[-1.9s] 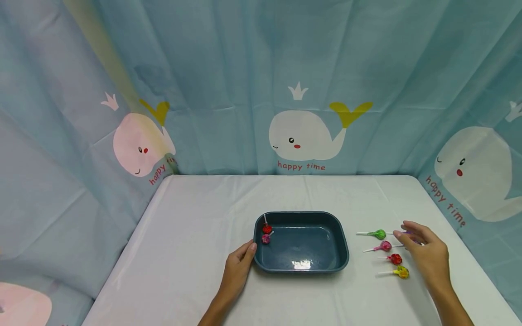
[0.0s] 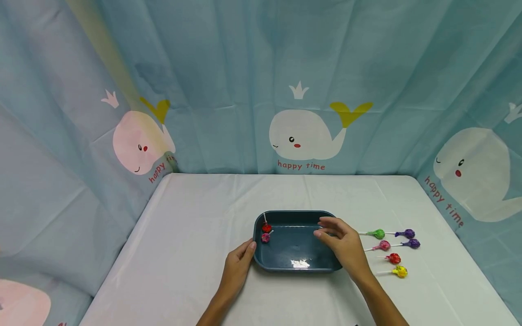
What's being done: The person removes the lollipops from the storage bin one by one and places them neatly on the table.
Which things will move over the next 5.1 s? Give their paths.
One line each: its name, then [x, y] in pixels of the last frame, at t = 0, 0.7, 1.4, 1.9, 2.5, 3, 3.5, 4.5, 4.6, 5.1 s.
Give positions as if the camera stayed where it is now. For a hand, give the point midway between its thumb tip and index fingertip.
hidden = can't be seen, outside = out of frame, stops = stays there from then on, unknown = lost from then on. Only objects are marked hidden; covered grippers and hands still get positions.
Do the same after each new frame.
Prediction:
pink lollipop: [266, 237] [266, 237] [266, 237] [266, 237] [265, 238] [264, 243] [269, 241] [291, 236] [294, 235] [306, 235]
right hand: [314, 226] [288, 229] [272, 232] [264, 236] [260, 241] [259, 246] [262, 245] [285, 239] [287, 238] [300, 236]

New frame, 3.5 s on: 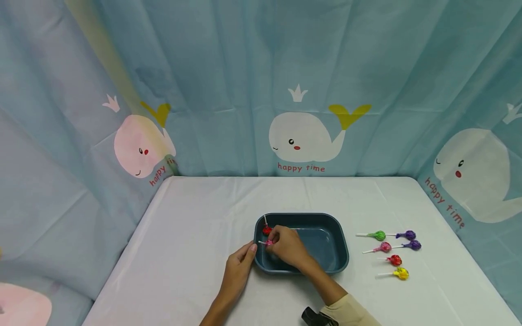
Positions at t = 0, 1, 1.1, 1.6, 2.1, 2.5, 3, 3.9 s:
pink lollipop: [269, 243] [292, 238] [294, 237] [306, 237] [319, 237] [331, 237] [348, 237] [387, 242]
right hand: [262, 247] [285, 241] [287, 240] [300, 238] [314, 235] [327, 235] [345, 233] [385, 239]

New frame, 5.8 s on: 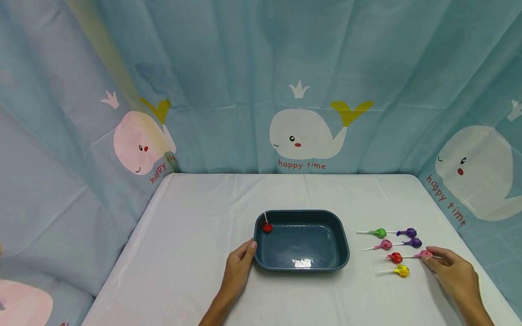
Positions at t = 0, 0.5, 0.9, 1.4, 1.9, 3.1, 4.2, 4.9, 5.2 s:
right hand: [426, 254] [429, 252] [419, 239] [385, 230] [361, 223] [308, 222] [275, 224] [264, 226] [260, 229]

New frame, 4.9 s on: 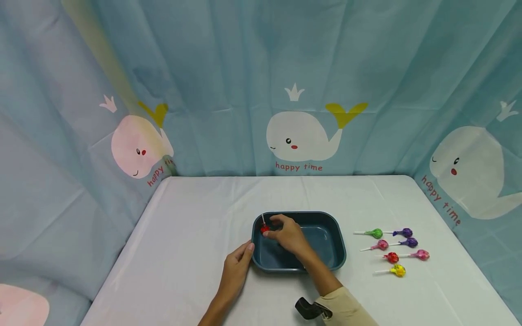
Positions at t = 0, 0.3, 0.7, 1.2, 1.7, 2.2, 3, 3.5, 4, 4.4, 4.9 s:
red lollipop: [265, 228] [265, 229] [264, 233] [264, 238] [271, 237] [285, 237] [312, 235] [329, 234] [350, 235] [367, 237] [390, 242]
right hand: [261, 228] [258, 231] [256, 237] [256, 243] [263, 241] [277, 239] [305, 236] [322, 233] [344, 231] [361, 234] [386, 240]

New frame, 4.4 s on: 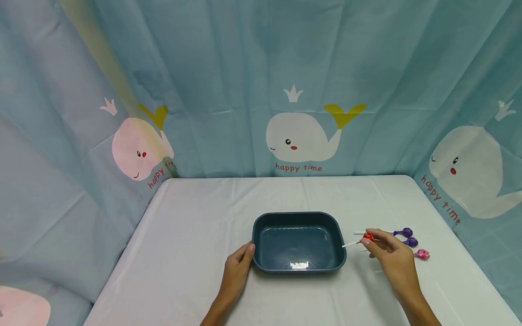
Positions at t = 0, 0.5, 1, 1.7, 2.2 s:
red lollipop: [367, 237] [390, 242] [404, 250] [424, 261] [433, 269]
right hand: [361, 234] [386, 240] [404, 247] [424, 259] [434, 269]

